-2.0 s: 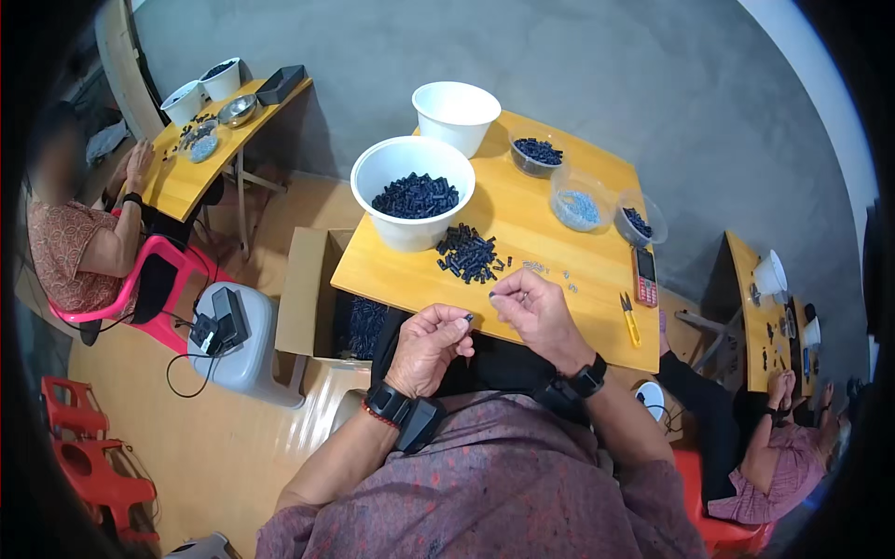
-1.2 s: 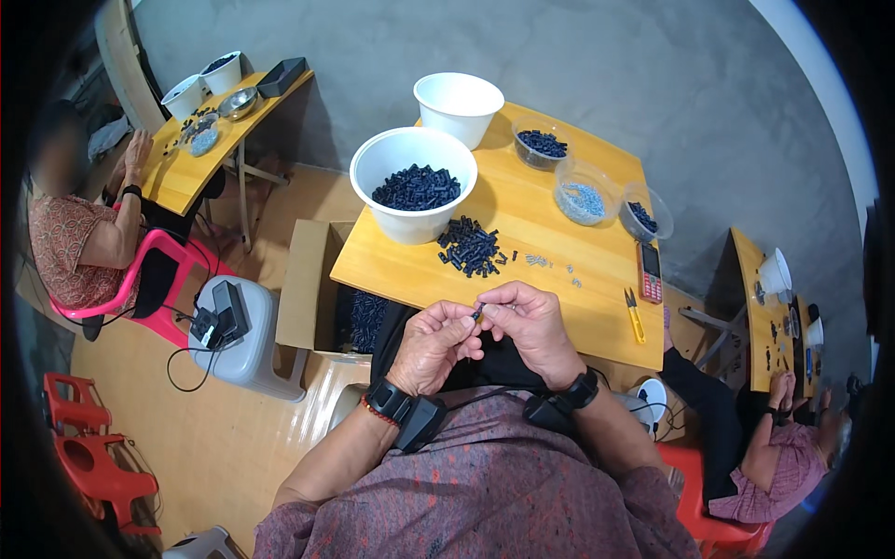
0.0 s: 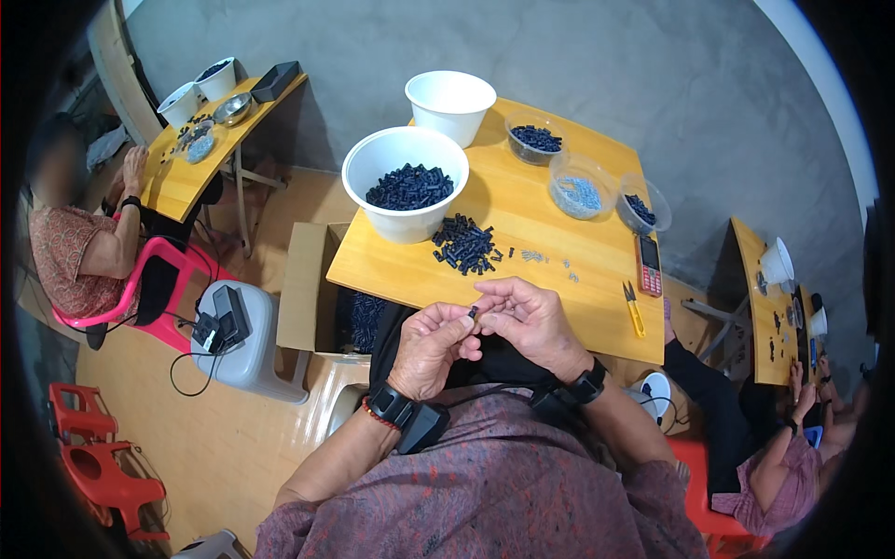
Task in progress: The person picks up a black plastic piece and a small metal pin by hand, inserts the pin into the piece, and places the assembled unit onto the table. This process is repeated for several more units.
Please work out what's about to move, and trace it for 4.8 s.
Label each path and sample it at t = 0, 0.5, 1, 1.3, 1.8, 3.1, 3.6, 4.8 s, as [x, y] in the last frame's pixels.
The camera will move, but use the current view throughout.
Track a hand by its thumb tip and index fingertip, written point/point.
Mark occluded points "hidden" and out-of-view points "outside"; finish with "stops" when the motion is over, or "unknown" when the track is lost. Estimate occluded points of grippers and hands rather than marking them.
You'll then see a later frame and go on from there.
left hand: [466, 319]/[469, 315] [467, 322]/[469, 320] [468, 321]/[475, 323] [461, 321]/[468, 325] [414, 293]/[417, 294] [469, 323]/[464, 317] stops
right hand: [486, 311]/[478, 300] [485, 312]/[486, 314] [473, 339]/[481, 321] [468, 340]/[475, 322] [444, 305]/[442, 284] [473, 328]/[473, 320] [559, 253]/[558, 243] [476, 311]/[476, 305]

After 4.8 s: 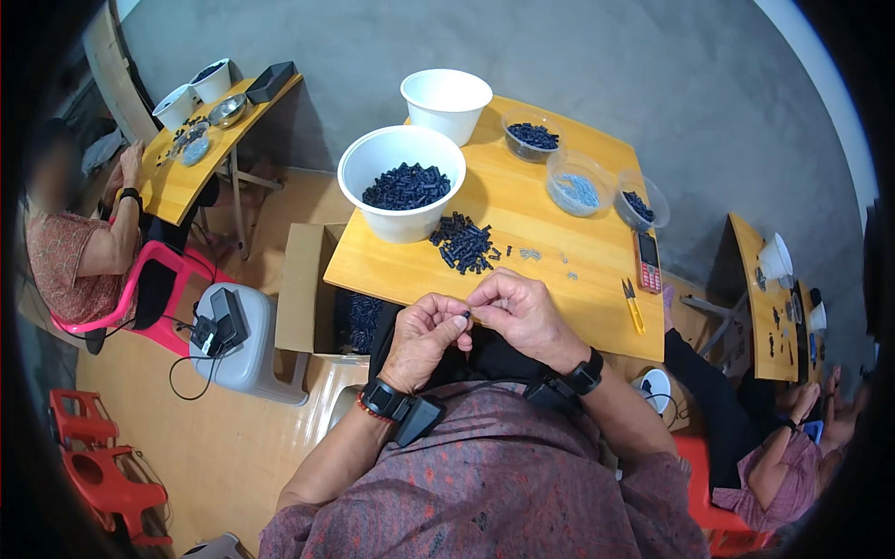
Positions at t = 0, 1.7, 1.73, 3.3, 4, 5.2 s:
left hand: [464, 319]/[465, 313] [449, 303]/[451, 298] [449, 303]/[452, 298] [462, 314]/[461, 309] [463, 316]/[465, 314] [458, 309]/[464, 306]
right hand: [475, 311]/[474, 305] [503, 286]/[501, 284] [504, 288]/[502, 286] [473, 300]/[468, 297] [481, 314]/[477, 308] [498, 291]/[494, 291]

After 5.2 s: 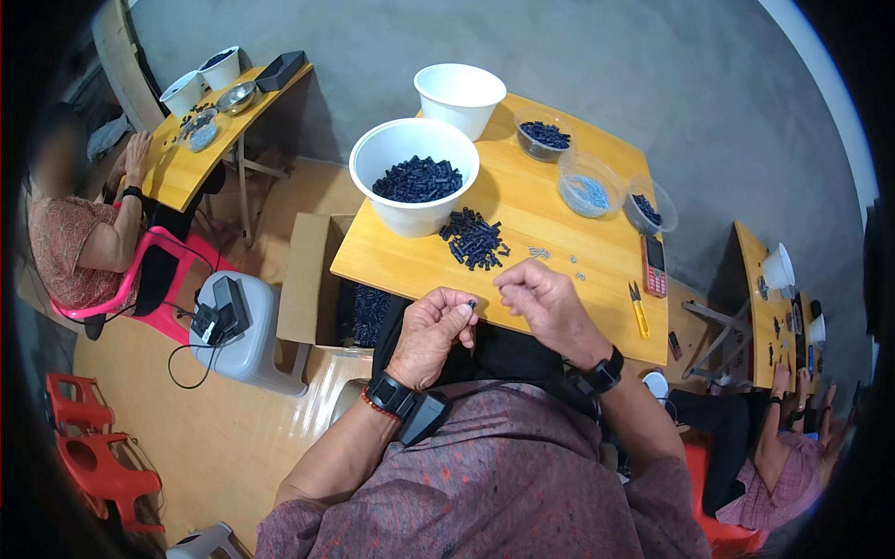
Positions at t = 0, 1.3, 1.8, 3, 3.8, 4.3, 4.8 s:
black plastic piece: [471, 303] [482, 316] [492, 323] [482, 313] hidden hidden hidden
small metal pin: [496, 286] [485, 309] hidden hidden hidden hidden hidden
left hand: [467, 306]/[472, 303] [473, 313]/[478, 315] [481, 320]/[487, 323] [474, 314]/[479, 315] [464, 312]/[468, 318] [323, 266]/[322, 270] [328, 273]/[307, 277]
right hand: [508, 289]/[503, 289] [492, 310]/[488, 304] [499, 320]/[496, 311] [488, 326]/[488, 303] [474, 328]/[484, 322] [472, 268]/[469, 257] [470, 268]/[476, 271]

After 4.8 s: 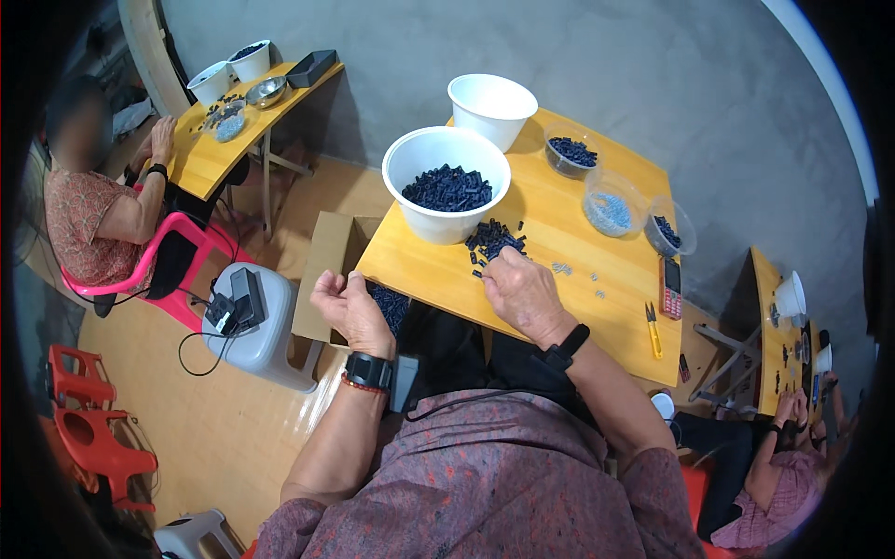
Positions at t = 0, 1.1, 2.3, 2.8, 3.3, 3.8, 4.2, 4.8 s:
black plastic piece: hidden hidden [466, 300] [466, 301] [466, 301] [473, 301] [491, 314] [487, 311]
left hand: [350, 273]/[329, 276] [429, 287]/[420, 276] [465, 304]/[467, 301] [466, 304]/[467, 302] [467, 304]/[469, 302] [471, 307]/[475, 301] [490, 317]/[489, 313] [486, 314]/[488, 312]
right hand: [493, 278]/[498, 281] [473, 278]/[488, 275] [605, 274]/[598, 270] [602, 273]/[601, 273] [599, 268]/[595, 265] [612, 261]/[609, 263] [527, 313]/[523, 307] [513, 313]/[511, 307]

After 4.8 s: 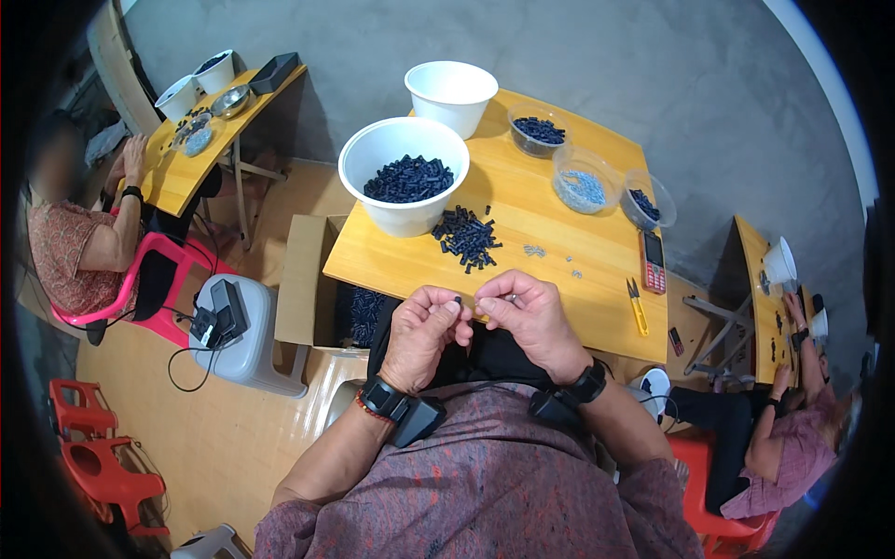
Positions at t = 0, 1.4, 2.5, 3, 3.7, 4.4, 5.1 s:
left hand: [456, 304]/[459, 301] [463, 313]/[453, 311] [464, 315]/[455, 314] [456, 309]/[445, 311] stops
right hand: [483, 301]/[482, 295] [479, 306]/[478, 302] [481, 313]/[481, 311] [578, 262]/[576, 252] [579, 271]/[586, 270] [577, 260]/[577, 255] [585, 268]/[582, 262]

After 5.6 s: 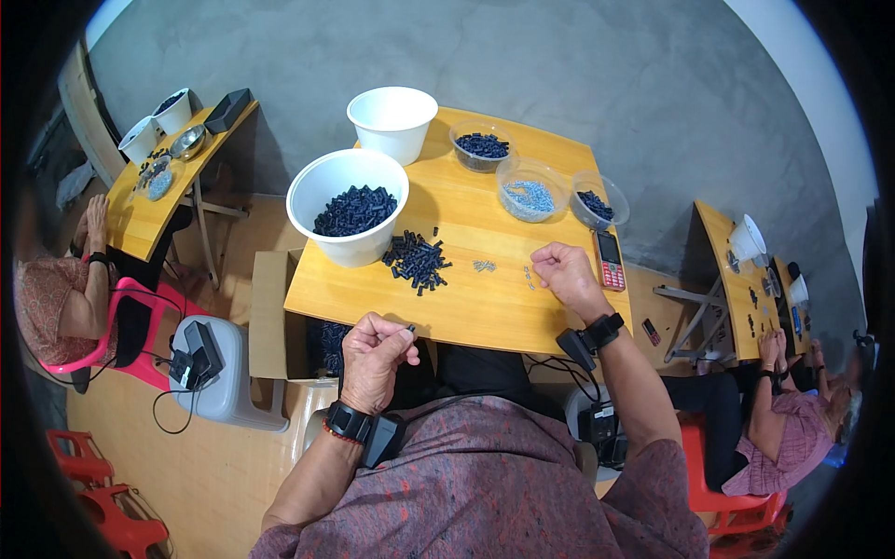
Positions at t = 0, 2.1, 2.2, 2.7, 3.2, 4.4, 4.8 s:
black plastic piece: hidden [402, 317] [410, 322] [423, 327] stops
small metal pin: hidden [433, 234] [430, 273] [427, 319] [428, 320] hidden hidden
right hand: [537, 266]/[534, 262] [442, 234]/[438, 233] [441, 273]/[433, 269] [436, 320]/[427, 313] [438, 322]/[430, 314] [430, 323]/[425, 317] [431, 336]/[422, 323]

